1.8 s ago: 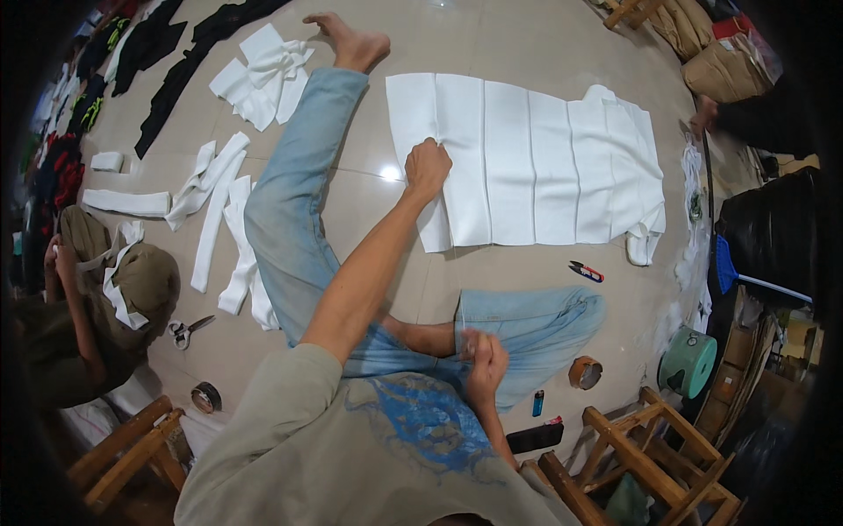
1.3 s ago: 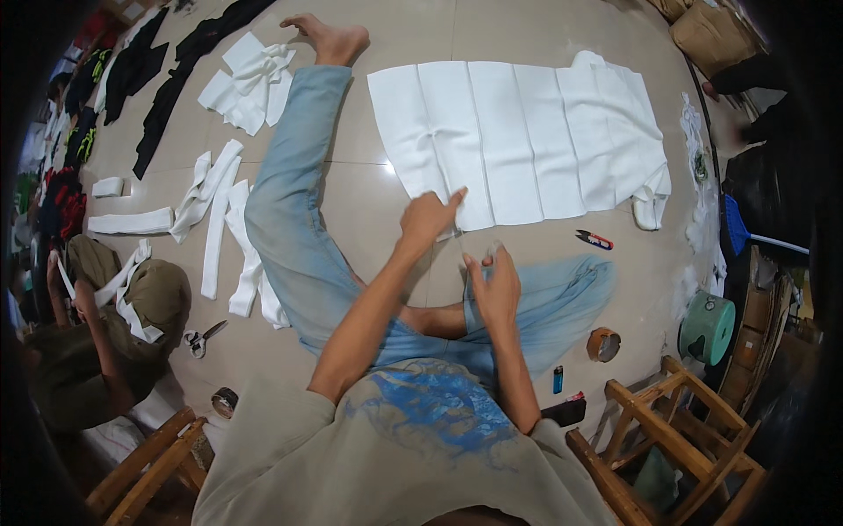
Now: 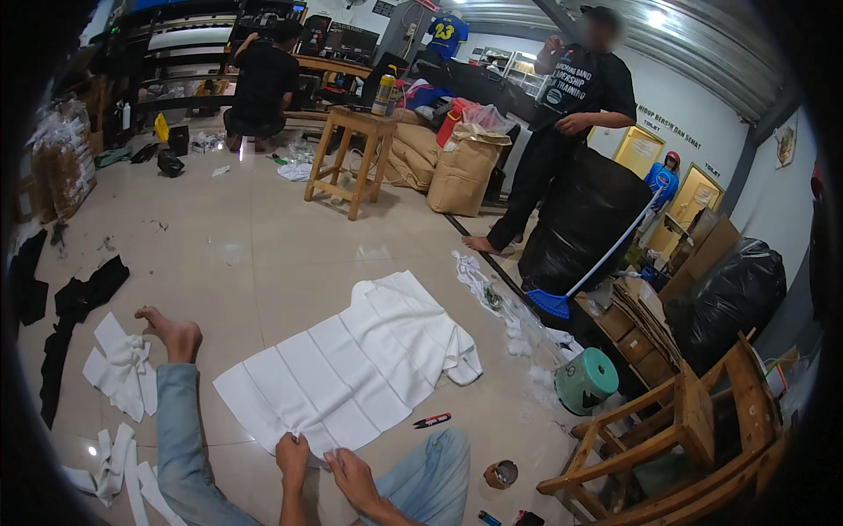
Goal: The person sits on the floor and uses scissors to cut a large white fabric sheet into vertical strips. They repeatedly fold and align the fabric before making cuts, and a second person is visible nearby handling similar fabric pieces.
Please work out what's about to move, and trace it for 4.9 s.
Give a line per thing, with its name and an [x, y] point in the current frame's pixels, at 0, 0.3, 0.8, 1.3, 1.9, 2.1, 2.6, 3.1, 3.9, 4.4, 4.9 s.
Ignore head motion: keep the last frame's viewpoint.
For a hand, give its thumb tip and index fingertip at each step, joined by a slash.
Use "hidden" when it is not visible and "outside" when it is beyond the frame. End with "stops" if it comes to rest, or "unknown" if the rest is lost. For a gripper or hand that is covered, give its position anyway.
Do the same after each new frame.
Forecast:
large white knit fabric sheet: [353, 366] [358, 372] [355, 374] [343, 384] [344, 385] [343, 397] [334, 387] [342, 391] [343, 389] [342, 393] [332, 401]
wad of white thread: [331, 459] [334, 462] [328, 475] [342, 480] [361, 487] [368, 489] [346, 493] [343, 482] outside outside [356, 458]
left hand: [301, 436]/[296, 444] [297, 428]/[292, 435] [288, 418]/[282, 424] [280, 416]/[274, 423] [275, 399]/[276, 405] [298, 424]/[295, 436] [282, 417]/[285, 428] [277, 410]/[273, 416] [266, 398]/[268, 401] [275, 404]/[269, 403] [339, 491]/[341, 491]
right hand: [329, 455]/[335, 463] [326, 461]/[337, 466] [325, 472]/[329, 477] [342, 489]/[347, 492] [371, 505]/[387, 513] [363, 486]/[365, 488] [348, 488]/[351, 501] [339, 474]/[346, 492] outside outside [363, 460]/[351, 447]

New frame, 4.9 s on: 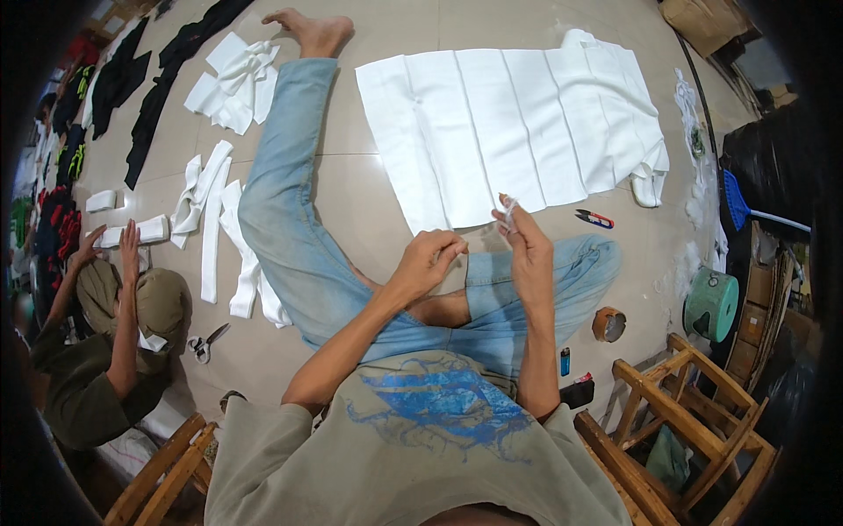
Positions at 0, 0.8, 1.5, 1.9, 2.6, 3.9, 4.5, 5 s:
wad of white thread: [507, 217] [491, 238] [486, 231] [475, 234] [486, 241] [468, 263] [509, 362] [525, 381]
left hand: [460, 249]/[462, 249] [407, 206]/[405, 211] [456, 201]/[438, 201] [444, 172]/[435, 184] [438, 145]/[428, 156] [421, 107]/[419, 109] [420, 100]/[418, 105] [417, 89]/[407, 104]
right hand: [515, 225]/[507, 200] [498, 230]/[492, 220] [487, 240]/[492, 248] [475, 247]/[479, 259] [497, 226]/[483, 248] [465, 264]/[476, 281] [506, 364]/[516, 379] [527, 381]/[532, 394]

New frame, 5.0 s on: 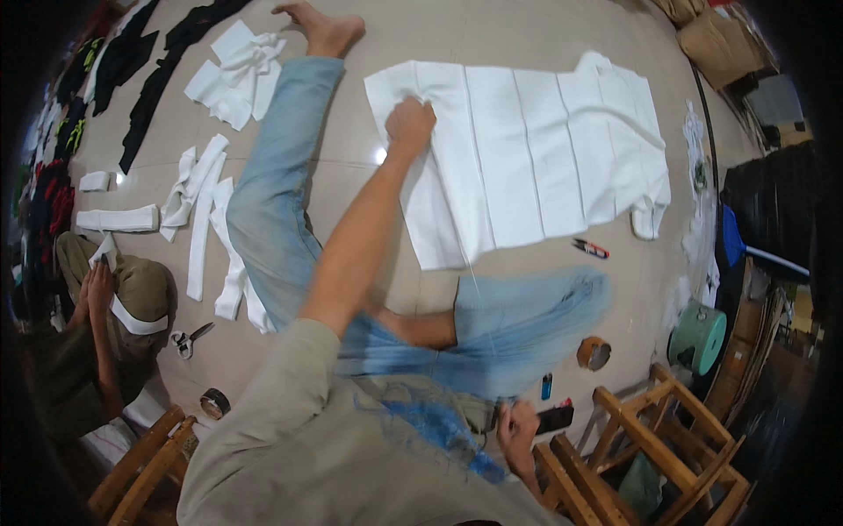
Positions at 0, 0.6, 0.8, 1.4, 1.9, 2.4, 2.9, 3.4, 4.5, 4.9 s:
wad of white thread: [504, 406] [496, 253] [479, 273] [503, 246] [491, 249] [470, 265] [468, 283] [468, 307] [491, 420] [491, 439]
left hand: [429, 102]/[417, 115] [463, 211]/[447, 229] [457, 200]/[443, 220] [448, 183]/[430, 197] [453, 158]/[431, 160] [434, 123]/[427, 128] [449, 110]/[431, 118] [439, 86]/[428, 95] [435, 77]/[426, 81] [435, 76]/[426, 81]
right hand: [506, 407]/[510, 420] [504, 239]/[494, 246] [479, 259]/[485, 273] [517, 243]/[504, 260] [484, 243]/[482, 247] [467, 260]/[471, 280] [466, 275]/[475, 298] [463, 302]/[472, 320] [489, 416]/[499, 433] [489, 434]/[499, 451]

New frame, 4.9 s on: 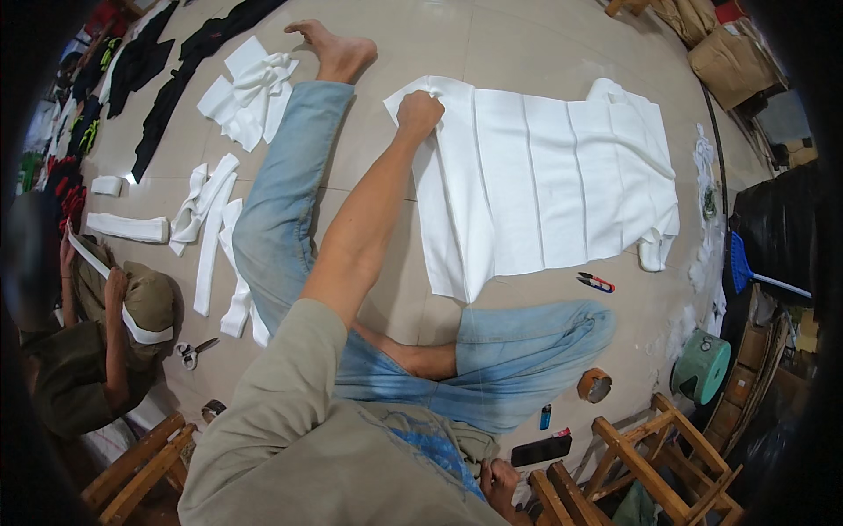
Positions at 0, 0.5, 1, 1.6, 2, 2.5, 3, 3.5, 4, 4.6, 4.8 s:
wad of white thread: [487, 466] [547, 353] [488, 318] [509, 288] [465, 281] [461, 307] [464, 318] [466, 361] [480, 416] [512, 480] [538, 401]
left hand: [436, 101]/[428, 106] [463, 220]/[430, 223] [448, 196]/[436, 216] [444, 180]/[438, 199] [452, 185]/[430, 194] [424, 114]/[421, 116] [435, 99]/[422, 107] [428, 98]/[425, 101] [428, 93]/[424, 97] [415, 86]/[391, 82] [409, 150]/[381, 135]
right hand: [486, 461]/[495, 477] [555, 358]/[546, 336] [484, 321]/[487, 337] [518, 277]/[500, 292] [464, 277]/[471, 299] [457, 305]/[465, 327] [461, 314]/[467, 335] [463, 357]/[474, 378] [476, 412]/[484, 431] [522, 470]/[528, 479] [537, 395]/[534, 415]

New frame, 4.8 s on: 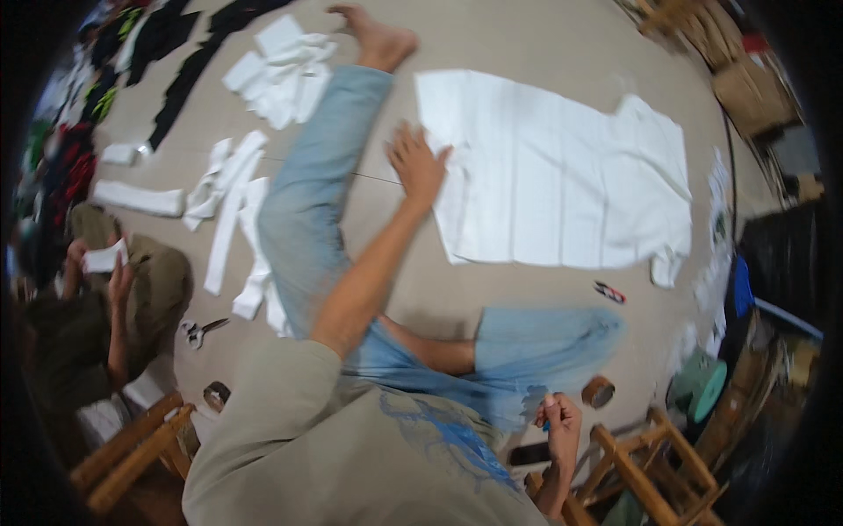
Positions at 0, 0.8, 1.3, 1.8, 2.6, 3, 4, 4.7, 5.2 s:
large white knit fabric sheet: [551, 178] [581, 183] stops
wad of white thread: [548, 404] [514, 324] [508, 266] [510, 290] [491, 273] [520, 305] hidden hidden hidden
left hand: [445, 146]/[419, 127] [443, 188]/[443, 127] [505, 276]/[508, 261] [495, 289]/[496, 293] [366, 186]/[369, 191] [473, 283]/[483, 276] [316, 174]/[296, 151] unknown
right hand: [549, 397]/[543, 416] [507, 336]/[505, 317] [497, 293]/[504, 249] [536, 283]/[507, 280] [483, 290]/[499, 285] [555, 326]/[558, 315] [702, 402]/[698, 401] unknown

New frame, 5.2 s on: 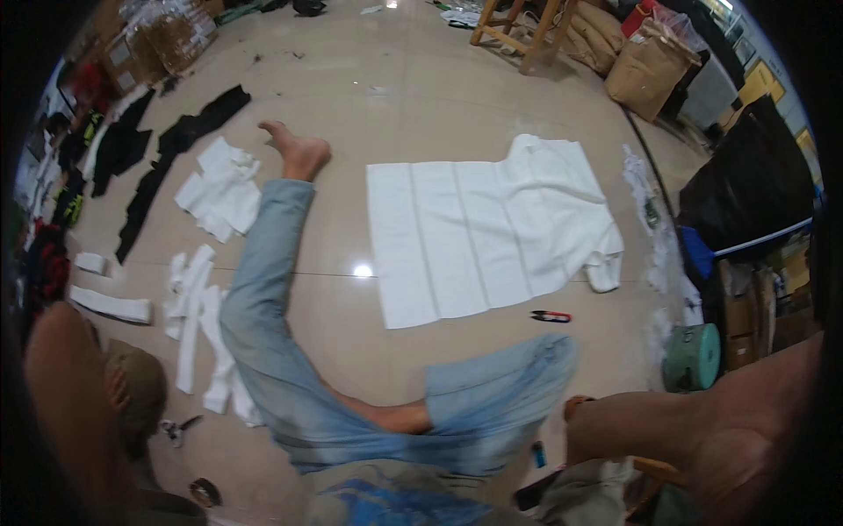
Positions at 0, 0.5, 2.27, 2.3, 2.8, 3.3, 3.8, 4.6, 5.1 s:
large white knit fabric sheet: [490, 234] [490, 234] [449, 246] [452, 245] [451, 238] stops
left hand: [340, 119]/[332, 101] [354, 101]/[343, 71] [371, 246]/[353, 218] [375, 242]/[356, 215] [398, 319]/[393, 288] [392, 310]/[382, 280] [402, 284]/[383, 254] [399, 278]/[377, 249] [398, 274]/[375, 245]
right hand: [771, 392]/[802, 323] [741, 297]/[753, 251] [477, 221]/[496, 199] [481, 219]/[499, 198] [441, 345]/[452, 340] [439, 346]/[437, 354] [466, 324]/[455, 330] [493, 365]/[506, 353] [458, 322]/[446, 330]

